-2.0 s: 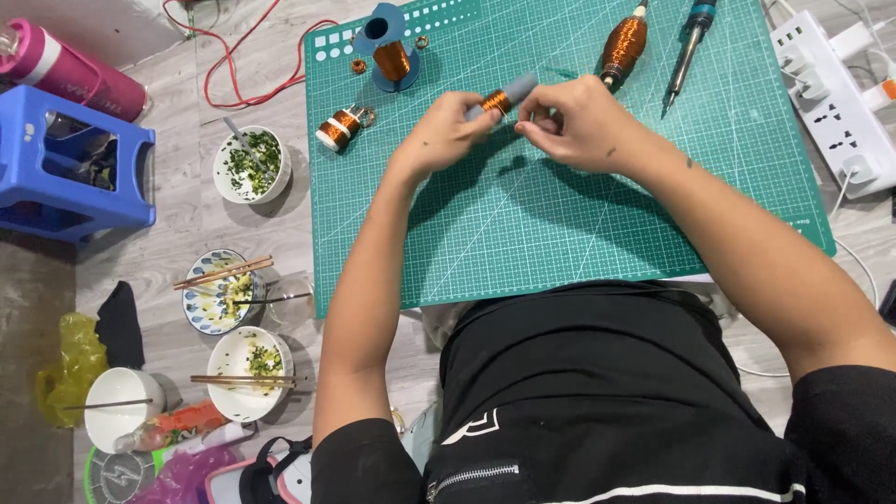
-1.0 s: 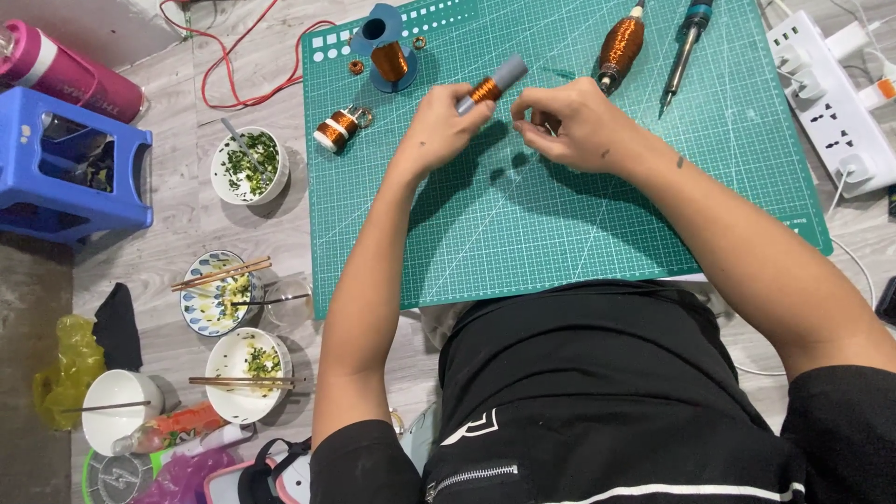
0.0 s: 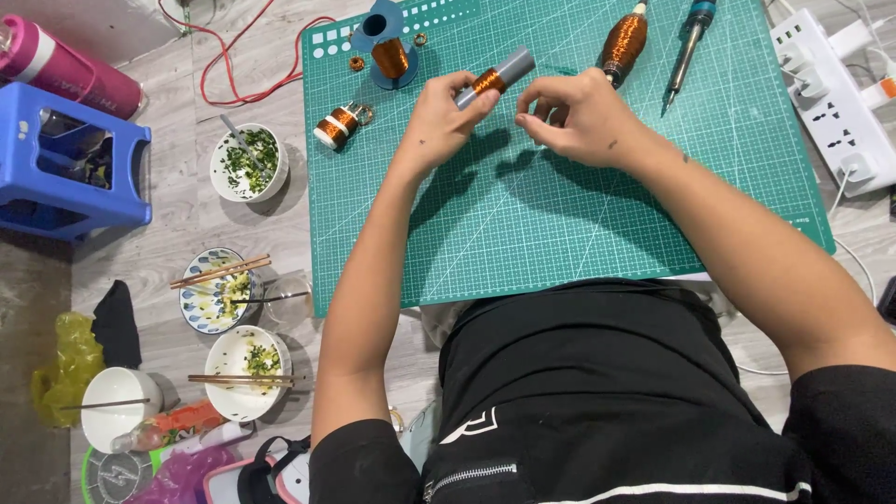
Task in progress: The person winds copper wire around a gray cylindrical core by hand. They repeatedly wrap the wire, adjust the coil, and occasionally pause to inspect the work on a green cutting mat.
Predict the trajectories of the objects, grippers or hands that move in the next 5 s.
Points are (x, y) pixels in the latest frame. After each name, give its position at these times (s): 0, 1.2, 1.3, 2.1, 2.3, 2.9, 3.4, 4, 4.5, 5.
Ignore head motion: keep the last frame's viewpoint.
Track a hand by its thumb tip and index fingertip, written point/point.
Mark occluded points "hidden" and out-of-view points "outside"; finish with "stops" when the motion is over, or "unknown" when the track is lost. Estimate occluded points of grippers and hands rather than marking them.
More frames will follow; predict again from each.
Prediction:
gray tube with copper coil: (494, 80) (500, 76) (502, 76) (467, 59) (468, 60) (489, 67) (487, 65) (490, 68) (486, 66) (506, 78)
left hand: (498, 94)/(492, 100) (508, 88)/(507, 93) (509, 89)/(510, 89) (460, 55)/(500, 67) (460, 58)/(494, 68) (489, 71)/(511, 82) (485, 69)/(511, 81) (494, 74)/(511, 82) (489, 74)/(507, 79) (518, 94)/(514, 75)
right hand: (524, 121)/(524, 117) (528, 109)/(531, 106) (526, 108)/(529, 105) (523, 111)/(522, 74) (516, 128)/(521, 92) (521, 123)/(528, 109) (526, 118)/(526, 94) (538, 92)/(531, 82) (528, 113)/(520, 93) (541, 97)/(534, 113)

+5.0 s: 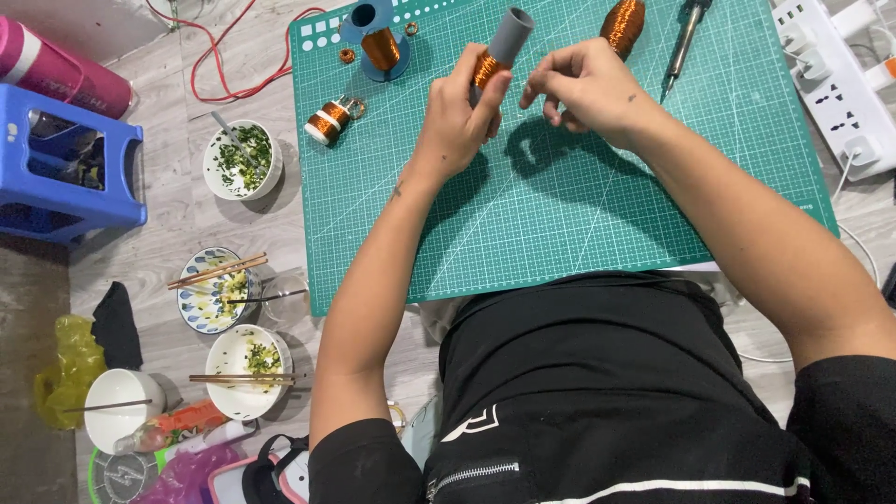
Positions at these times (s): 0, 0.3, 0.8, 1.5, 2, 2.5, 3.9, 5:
gray tube with copper coil: (496, 60) (488, 57) (480, 51) (469, 44) (424, 26) (368, 17) (502, 148) (502, 157)
left hand: (508, 78)/(504, 58) (499, 71)/(503, 59) (479, 58)/(500, 68) (466, 47)/(492, 65) (418, 28)/(455, 45) (368, 12)/(393, 41) (495, 153)/(485, 133) (497, 154)/(488, 143)
right hand: (533, 80)/(526, 97) (530, 86)/(530, 71) (530, 97)/(512, 81) (510, 107)/(504, 96) (523, 83)/(515, 76) (531, 100)/(515, 107) (517, 104)/(519, 102) (512, 120)/(513, 113)

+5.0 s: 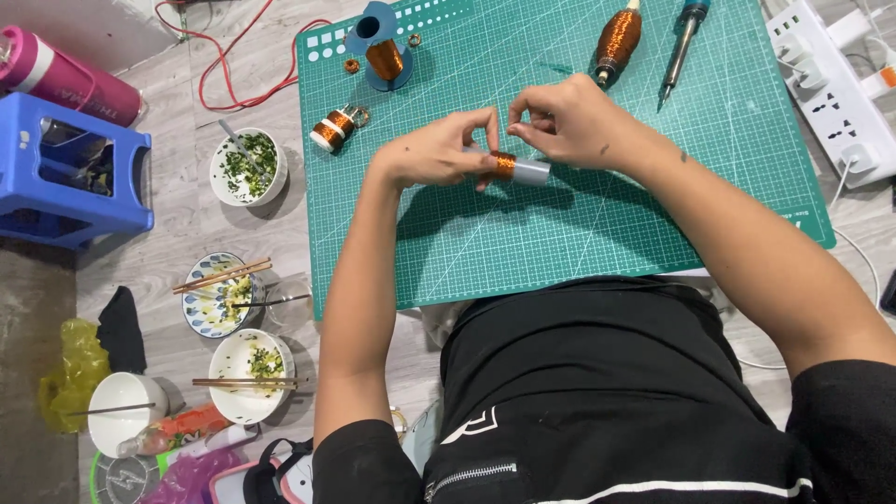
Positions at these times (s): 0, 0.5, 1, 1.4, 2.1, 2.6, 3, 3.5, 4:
gray tube with copper coil: (507, 167) (482, 88) (500, 173) (488, 87) (512, 168) (486, 75) (506, 168) (496, 80) (517, 115)
left hand: (502, 164)/(492, 152) (476, 94)/(462, 88) (494, 171)/(484, 164) (479, 92)/(471, 88) (508, 167)/(494, 156) (477, 83)/(469, 72) (501, 161)/(492, 155) (508, 106)/(487, 73) (517, 142)/(514, 117)
right hand: (516, 131)/(518, 124) (504, 136)/(501, 134) (514, 139)/(514, 135) (515, 133)/(516, 132) (520, 125)/(520, 118) (516, 124)/(516, 122) (516, 124)/(519, 120) (520, 112)/(522, 112) (548, 125)/(530, 96)

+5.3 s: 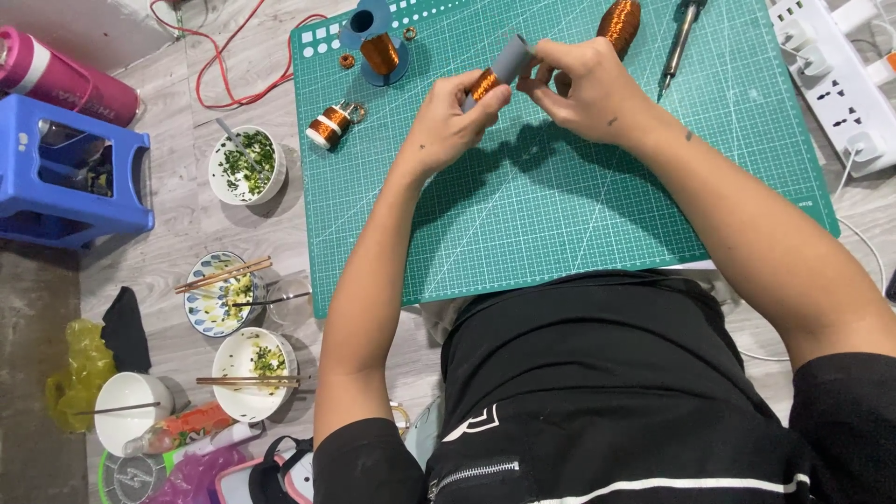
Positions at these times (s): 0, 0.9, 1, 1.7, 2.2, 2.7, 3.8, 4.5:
gray tube with copper coil: (497, 77) (500, 126) (493, 110) (465, 82) (462, 76) (472, 87) (462, 81) (454, 80)
left hand: (508, 91)/(501, 110) (502, 137)/(509, 145) (491, 115)/(498, 134) (470, 65)/(486, 91) (491, 82)/(487, 90) (502, 94)/(493, 101) (493, 94)/(483, 102) (486, 88)/(474, 97)
right hand: (527, 87)/(531, 80) (533, 107)/(535, 100) (525, 107)/(534, 96) (519, 101)/(529, 88) (520, 101)/(524, 90) (518, 113)/(516, 108) (516, 112)/(516, 100) (517, 125)/(504, 106)

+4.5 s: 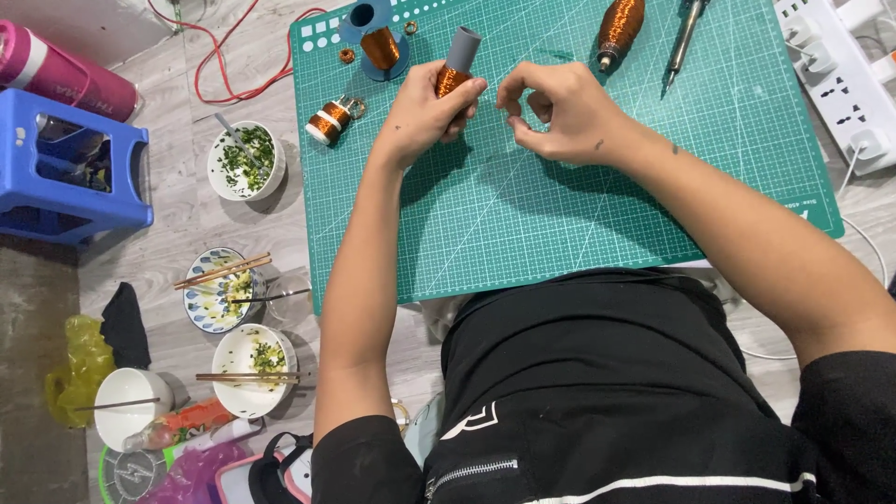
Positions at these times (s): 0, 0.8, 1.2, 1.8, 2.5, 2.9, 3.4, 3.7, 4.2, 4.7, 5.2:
gray tube with copper coil: (454, 77) (469, 85) (458, 82) (449, 84) (508, 163) (496, 116) (487, 74) (510, 155) (487, 69) (520, 155) (502, 105)
left hand: (486, 85)/(474, 94) (500, 98)/(488, 104) (486, 96)/(477, 101) (480, 101)/(465, 104) (512, 178)/(496, 193) (515, 132)/(499, 140) (488, 85)/(477, 88) (510, 164)/(503, 145) (491, 81)/(480, 70) (520, 155)/(513, 139) (493, 108)/(483, 106)
right hand: (518, 123)/(505, 104) (510, 110)/(505, 100) (512, 124)/(491, 103) (498, 122)/(502, 119) (517, 132)/(514, 136) (515, 116)/(511, 114) (515, 100)/(515, 95) (527, 125)/(520, 112) (527, 105)/(525, 103) (523, 113)/(520, 108) (528, 118)/(507, 104)

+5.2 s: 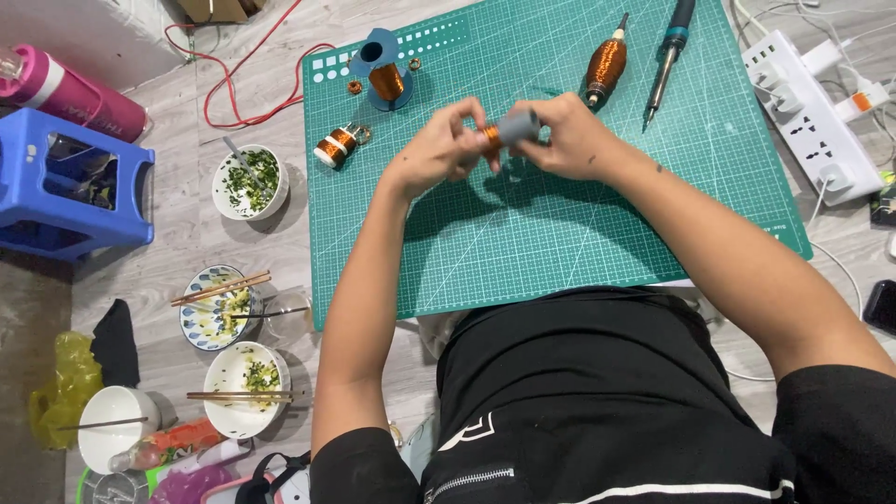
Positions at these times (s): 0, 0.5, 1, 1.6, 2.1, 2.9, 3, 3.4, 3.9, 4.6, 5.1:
gray tube with copper coil: (501, 133) (503, 147) (491, 106) (459, 80) (377, 61) (416, 61) (422, 63) (427, 65) (431, 68) (437, 72) (441, 71)
egg-shaped copper wire spindle: (606, 67) (606, 67) (606, 67) (581, 83) (574, 74) (576, 62) stops
left hand: (494, 136)/(484, 133) (510, 155)/(504, 141) (502, 113)/(499, 130) (468, 86)/(478, 88) (378, 58)/(402, 61) (421, 60)/(440, 72) (424, 62)/(443, 74) (429, 64)/(447, 76) (434, 66)/(451, 78) (441, 67)/(457, 85) (444, 70)/(460, 88)
right hand: (525, 146)/(506, 133) (519, 143)/(518, 138) (533, 128)/(513, 127) (603, 93)/(575, 67) (594, 73)/outside outside outside outside outside (617, 17)/outside (640, 1)/outside

